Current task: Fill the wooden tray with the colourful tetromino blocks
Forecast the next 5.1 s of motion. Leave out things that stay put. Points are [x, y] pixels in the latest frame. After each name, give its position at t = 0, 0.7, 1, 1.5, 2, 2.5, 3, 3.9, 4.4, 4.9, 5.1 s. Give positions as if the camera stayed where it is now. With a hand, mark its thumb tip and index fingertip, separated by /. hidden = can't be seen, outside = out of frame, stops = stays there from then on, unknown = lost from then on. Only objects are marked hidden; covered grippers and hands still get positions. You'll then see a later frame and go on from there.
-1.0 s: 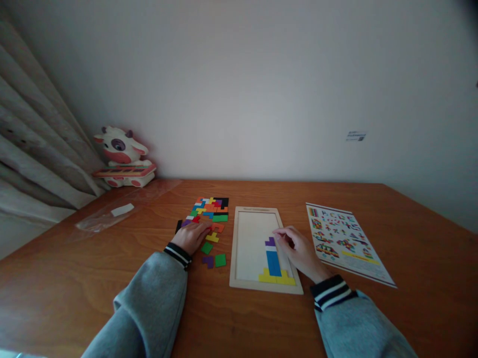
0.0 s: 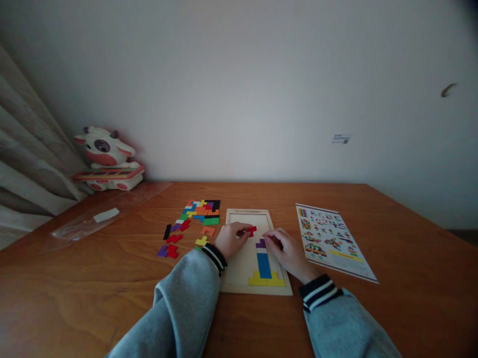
red Z-shaped block: [250, 231] [257, 242] [257, 242] [255, 242] stops
left hand: [249, 233]/[253, 228] [254, 243]/[257, 242] [256, 245]/[258, 243] [256, 246]/[258, 244] [255, 253]/[260, 243] [256, 265]/[262, 242] [257, 266]/[262, 243] [201, 229]/[208, 224] [202, 228]/[208, 226] [199, 243]/[194, 232] [196, 270]/[195, 248]
right hand: [266, 237]/[263, 238] [264, 242]/[261, 239] [264, 242]/[261, 239] [263, 246]/[259, 239] [271, 246]/[260, 238] [274, 265]/[262, 239] [274, 263]/[262, 240] [275, 239]/[271, 234] stops

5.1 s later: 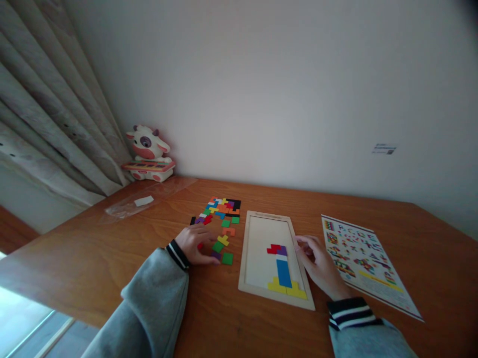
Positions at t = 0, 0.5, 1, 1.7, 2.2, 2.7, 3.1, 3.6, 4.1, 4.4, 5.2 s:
left hand: [218, 261]/[218, 241] [218, 261]/[224, 256] [224, 261]/[231, 261] [223, 258]/[229, 259] [224, 255]/[232, 255] [234, 248]/[242, 247] [255, 284]/[263, 275] [273, 317]/[281, 297] [273, 315]/[282, 300] [255, 281]/[263, 274] [227, 265]/[234, 251]
right hand: [298, 246]/[294, 240] [298, 246]/[294, 240] [287, 257]/[272, 245] [282, 259]/[272, 250] [285, 253]/[278, 248] [293, 246]/[288, 239] [289, 262]/[286, 242] [287, 267]/[284, 244] [288, 257]/[284, 245] [295, 246]/[291, 243] [297, 246]/[292, 241]

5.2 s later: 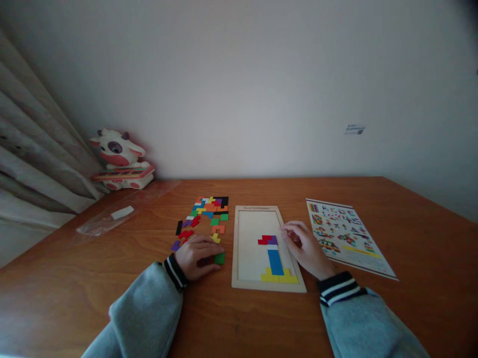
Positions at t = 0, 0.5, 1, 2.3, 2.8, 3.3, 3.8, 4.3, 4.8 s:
green square block: [220, 259] [222, 255] [221, 254] [205, 229] [202, 228] [206, 229] [203, 229] [204, 232] [203, 233]
left hand: [218, 266]/[224, 250] [217, 255]/[224, 249] [217, 255]/[220, 253] [202, 232]/[208, 227] [202, 232]/[204, 224] [205, 232]/[204, 231] [204, 232]/[204, 225] [203, 235]/[205, 227] [204, 237]/[205, 229]

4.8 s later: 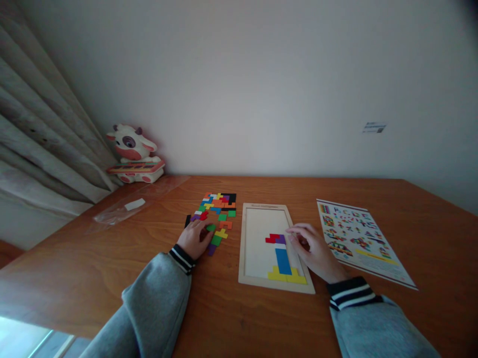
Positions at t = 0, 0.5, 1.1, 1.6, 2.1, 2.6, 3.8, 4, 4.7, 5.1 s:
purple L-shaped block: [211, 250] [211, 250] [211, 250] [211, 250] [211, 250] [211, 250] [211, 250] [211, 250] [219, 259] [222, 264]
left hand: [212, 232]/[213, 224] [212, 232]/[212, 223] [224, 236]/[225, 224] [234, 233]/[231, 230] [236, 234]/[237, 225] [239, 237]/[236, 223] [205, 230]/[205, 224] [209, 255]/[211, 241] [216, 264]/[223, 256] [222, 271]/[226, 254]

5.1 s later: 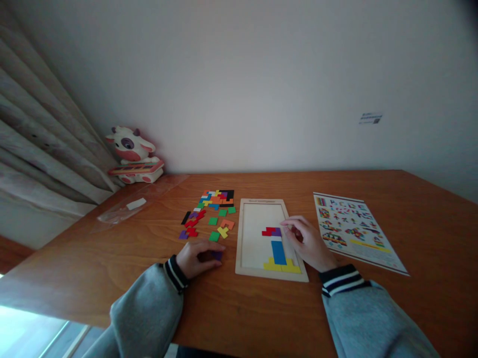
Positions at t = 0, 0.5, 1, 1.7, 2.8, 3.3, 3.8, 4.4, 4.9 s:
purple L-shaped block: [217, 256] [241, 241] [261, 249] [291, 240] [293, 259] stops
purple L-shaped block: [183, 235] [183, 235] [183, 235] [184, 237] [251, 253] [262, 245] [266, 252] [271, 256] [272, 257]
left hand: [220, 264]/[224, 248] [243, 243]/[238, 240] [264, 250]/[258, 245] [178, 242]/[186, 234] [250, 249]/[251, 244] [263, 246]/[264, 244] [266, 259]/[271, 258] [269, 272]/[274, 263] [269, 272]/[274, 263]
right hand: [286, 228]/[281, 225] [277, 235]/[272, 231] [261, 253]/[263, 247] [294, 241]/[291, 237] [293, 253]/[289, 253] [292, 250]/[289, 251] [292, 250]/[288, 249] [290, 253]/[291, 254] [291, 253]/[293, 256]

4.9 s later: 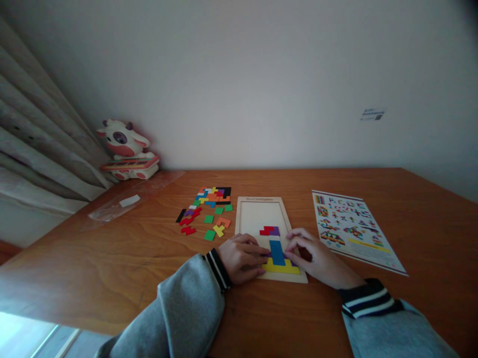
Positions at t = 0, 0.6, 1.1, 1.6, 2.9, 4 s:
left hand: [265, 273]/[270, 263] [266, 271]/[270, 252] [267, 274]/[272, 256] [268, 257]/[270, 232] [266, 254]/[271, 236] [211, 245]/[214, 232]
right hand: [287, 253]/[289, 255] [287, 248]/[276, 237] [280, 253]/[268, 242] [280, 253]/[268, 241] [282, 250]/[271, 237] [297, 233]/[292, 225]

